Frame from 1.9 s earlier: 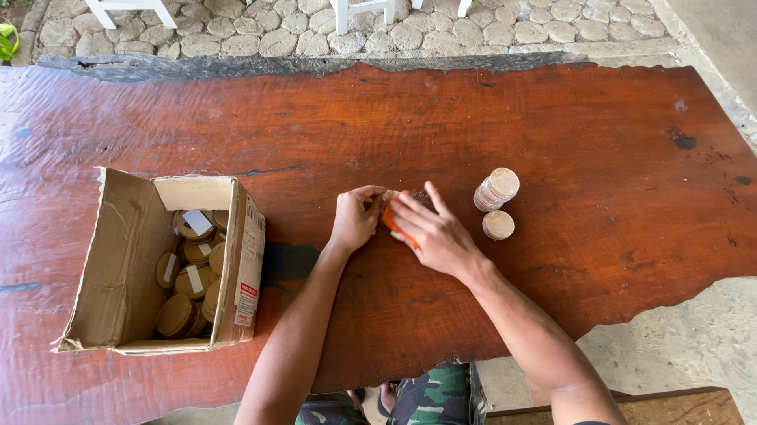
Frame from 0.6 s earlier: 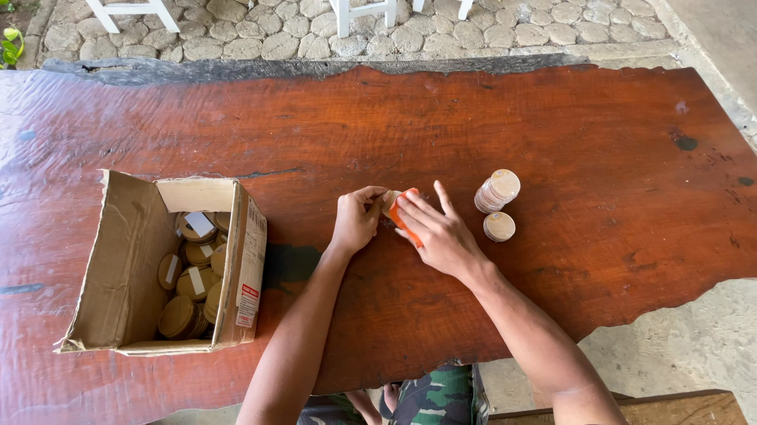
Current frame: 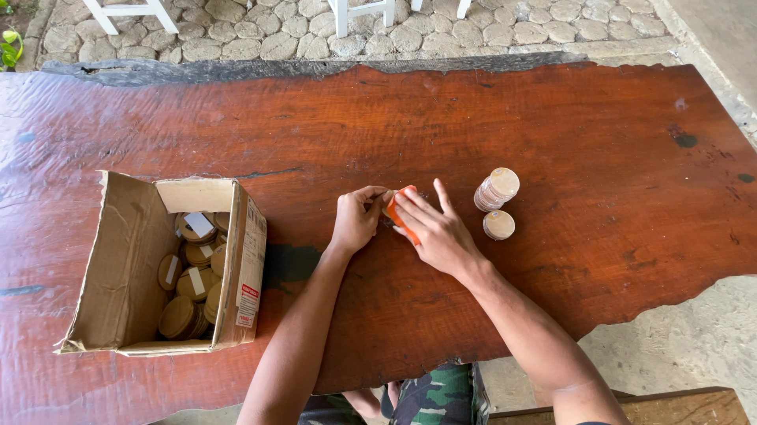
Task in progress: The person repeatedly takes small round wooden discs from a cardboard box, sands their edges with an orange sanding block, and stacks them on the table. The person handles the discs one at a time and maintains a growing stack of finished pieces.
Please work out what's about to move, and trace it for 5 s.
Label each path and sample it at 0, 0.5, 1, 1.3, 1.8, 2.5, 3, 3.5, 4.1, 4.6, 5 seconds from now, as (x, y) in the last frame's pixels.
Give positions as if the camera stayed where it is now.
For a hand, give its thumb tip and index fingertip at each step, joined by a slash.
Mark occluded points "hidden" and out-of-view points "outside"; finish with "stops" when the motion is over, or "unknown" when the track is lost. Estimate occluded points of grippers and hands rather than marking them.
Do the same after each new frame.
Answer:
orange sandpaper: (405, 215) (395, 232) (402, 219) (401, 218) (395, 230) (394, 230) (403, 218) (393, 233) (402, 219) (395, 227) (404, 218)
right hand: (394, 229)/(395, 208) (383, 248)/(383, 233) (393, 231)/(392, 211) (392, 234)/(390, 214) (386, 245)/(385, 227) (386, 246)/(386, 229) (393, 232)/(392, 210) (384, 247)/(383, 230) (394, 233)/(393, 215) (390, 240)/(387, 223) (395, 232)/(393, 212)

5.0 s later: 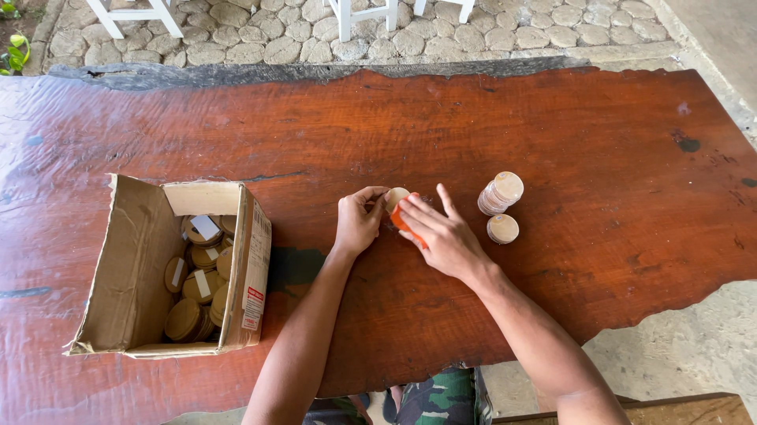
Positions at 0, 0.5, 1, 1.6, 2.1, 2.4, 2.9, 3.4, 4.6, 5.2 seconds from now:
round wooden disc: (397, 201) (397, 198) (397, 196) (392, 188) (411, 217) (425, 214) (489, 238) (500, 232) (506, 225) (506, 225)
left hand: (387, 195)/(391, 194) (385, 195)/(389, 192) (384, 192)/(387, 191) (382, 186)/(382, 185) (403, 211)/(407, 206) (389, 189)/(392, 194) (384, 186)/(388, 197) (383, 187)/(388, 199) (377, 185)/(382, 192) (405, 257)/(402, 232)
right hand: (400, 235)/(397, 215) (392, 244)/(393, 227) (393, 243)/(390, 227) (384, 263)/(399, 213) (400, 234)/(412, 195) (411, 225)/(431, 195) (474, 248)/(497, 226) (492, 238)/(515, 222) (399, 229)/(403, 212) (398, 224)/(407, 219)

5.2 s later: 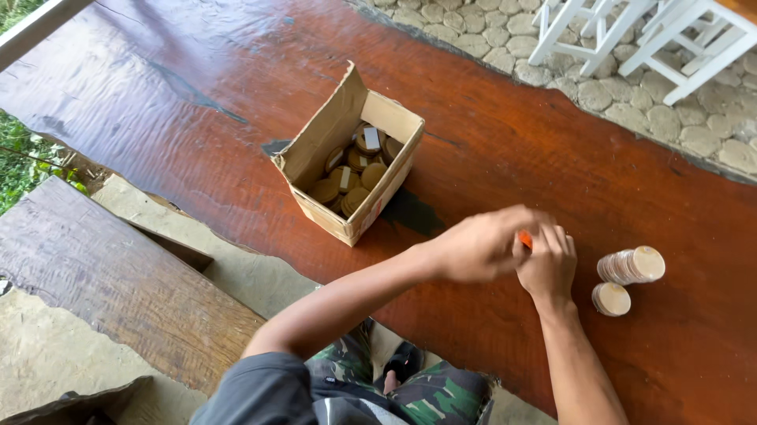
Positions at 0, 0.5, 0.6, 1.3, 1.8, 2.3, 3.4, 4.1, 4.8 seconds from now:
orange sandpaper: (526, 241) (526, 228) (526, 227) (526, 228) (527, 225) (537, 228) (543, 222) (528, 233) (534, 232)
round wooden disc: hidden hidden hidden hidden (385, 137) (486, 272) (534, 213) (535, 206) (537, 208)
left hand: (531, 251)/(542, 230) (365, 171)/(368, 168) (367, 181)/(371, 186) (383, 169)/(372, 171) (354, 153)/(363, 148) (474, 265)/(483, 266) (530, 209)/(529, 210) stops
right hand: (519, 233)/(529, 234) (513, 230)/(522, 224) (515, 229)/(523, 224) (513, 225)/(520, 223) (518, 224)/(522, 222) (529, 226)/(538, 220) (545, 230)/(548, 223) (537, 245)/(524, 219) (541, 248)/(533, 219)

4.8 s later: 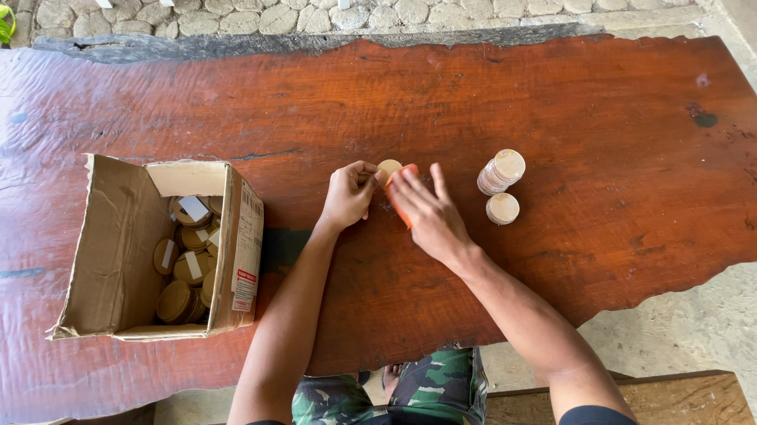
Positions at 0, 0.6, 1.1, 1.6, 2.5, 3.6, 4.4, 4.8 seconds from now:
orange sandpaper: (402, 194) (406, 189) (396, 200) (397, 199) (399, 199) (392, 207) (395, 201) (402, 194)
right hand: (414, 208)/(390, 187) (417, 205)/(395, 179) (408, 211)/(385, 198) (410, 212)/(386, 194) (411, 213)/(389, 192) (405, 216)/(380, 201) (407, 215)/(384, 196) (413, 209)/(392, 186)

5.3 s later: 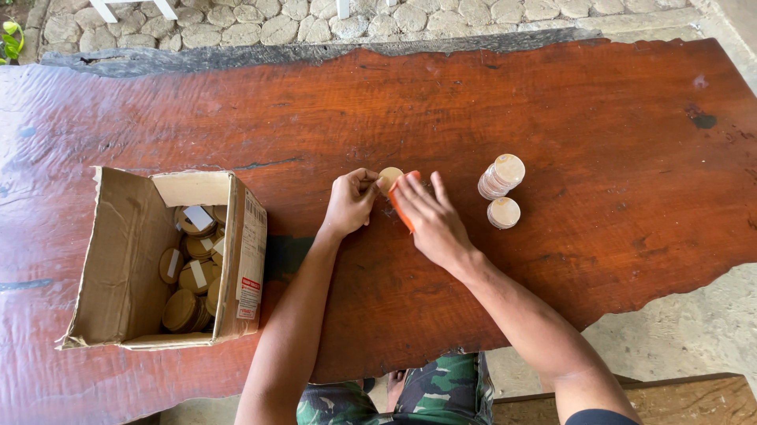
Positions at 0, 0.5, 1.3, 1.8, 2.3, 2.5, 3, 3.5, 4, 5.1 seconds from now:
orange sandpaper: (405, 199) (392, 213) (408, 197) (400, 203) (399, 203) (398, 207) (392, 213) (407, 197) (392, 214) (393, 215)
right hand: (416, 216)/(394, 192) (407, 223)/(381, 208) (420, 212)/(402, 186) (412, 219)/(390, 195) (411, 216)/(389, 195) (410, 218)/(389, 201) (406, 224)/(381, 208) (422, 213)/(401, 188) (404, 225)/(382, 209) (410, 220)/(381, 209)

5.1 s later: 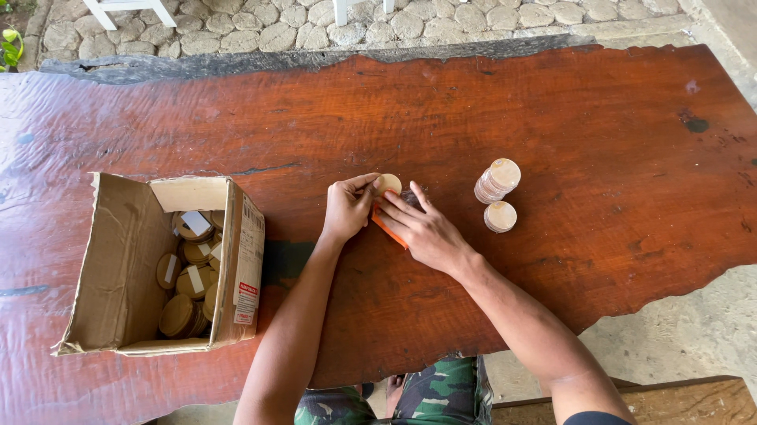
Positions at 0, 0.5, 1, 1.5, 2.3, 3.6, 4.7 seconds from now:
orange sandpaper: (390, 220) (406, 197) (392, 220) (398, 205) (402, 204) (400, 200) (399, 207)
right hand: (407, 224)/(378, 214) (420, 208)/(397, 188) (409, 227)/(378, 215) (414, 217)/(388, 198) (418, 219)/(392, 195) (415, 211)/(391, 195) (413, 216)/(387, 202)

